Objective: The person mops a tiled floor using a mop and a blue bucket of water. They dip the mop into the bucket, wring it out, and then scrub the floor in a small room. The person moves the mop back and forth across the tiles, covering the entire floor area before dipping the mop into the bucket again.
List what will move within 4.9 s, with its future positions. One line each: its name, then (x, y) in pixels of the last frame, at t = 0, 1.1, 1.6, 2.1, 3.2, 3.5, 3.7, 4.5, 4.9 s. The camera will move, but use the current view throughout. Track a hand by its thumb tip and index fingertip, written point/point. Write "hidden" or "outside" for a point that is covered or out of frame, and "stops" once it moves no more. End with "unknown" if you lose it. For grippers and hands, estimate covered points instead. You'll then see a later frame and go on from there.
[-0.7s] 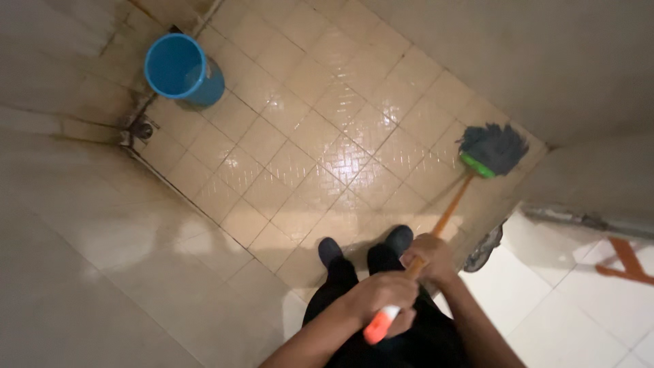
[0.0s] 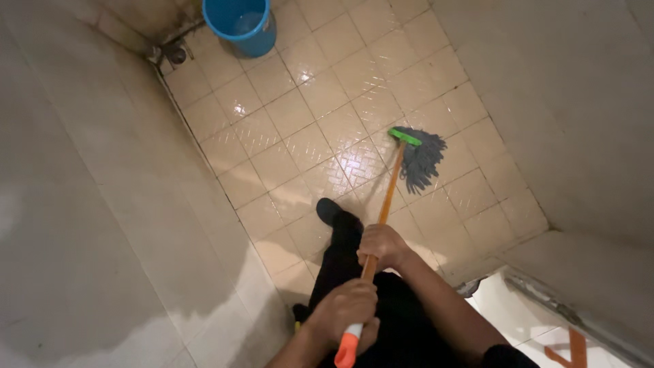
mop with orange handle and gray head: (388, 202) (379, 18) outside (378, 27) outside outside (350, 25) (331, 125) (308, 80)
left hand: (375, 322)/(359, 324) (423, 99)/(414, 94) outside (431, 99)/(421, 103) outside (402, 29)/(391, 29) (408, 87)/(397, 94) (427, 184)/(413, 197) (394, 120)/(374, 134)
right hand: (359, 257)/(371, 257) (381, 77)/(391, 75) outside (381, 98)/(392, 94) (357, 1)/outside (361, 45)/(369, 35) (371, 105)/(378, 96) (369, 181)/(376, 171) (346, 145)/(353, 134)

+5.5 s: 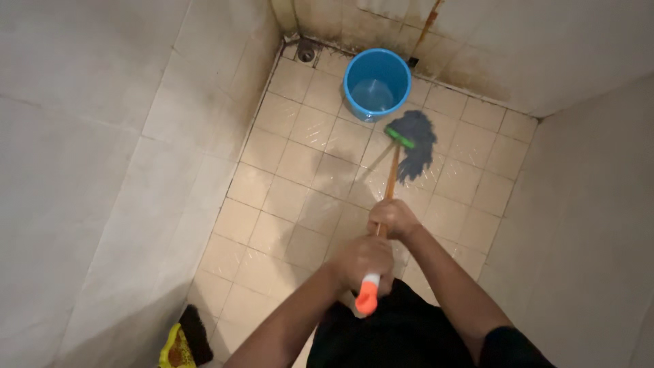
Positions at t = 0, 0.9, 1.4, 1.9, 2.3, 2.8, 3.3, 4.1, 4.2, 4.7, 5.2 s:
mop with orange handle and gray head: (391, 184) (391, 167) (331, 146) (292, 74) outside outside outside outside outside outside outside
left hand: (389, 280)/(376, 273) (361, 240)/(351, 243) (290, 176)/(275, 174) outside/(39, 10) outside outside unknown
right hand: (371, 224)/(379, 225) (346, 216)/(352, 209) (334, 185)/(329, 174) (321, 117)/(333, 120) (315, 31)/(333, 51) outside (312, 2)/(331, 1) (428, 11)/(433, 2) (433, 10)/(437, 1) (430, 7)/outside (401, 20)/outside

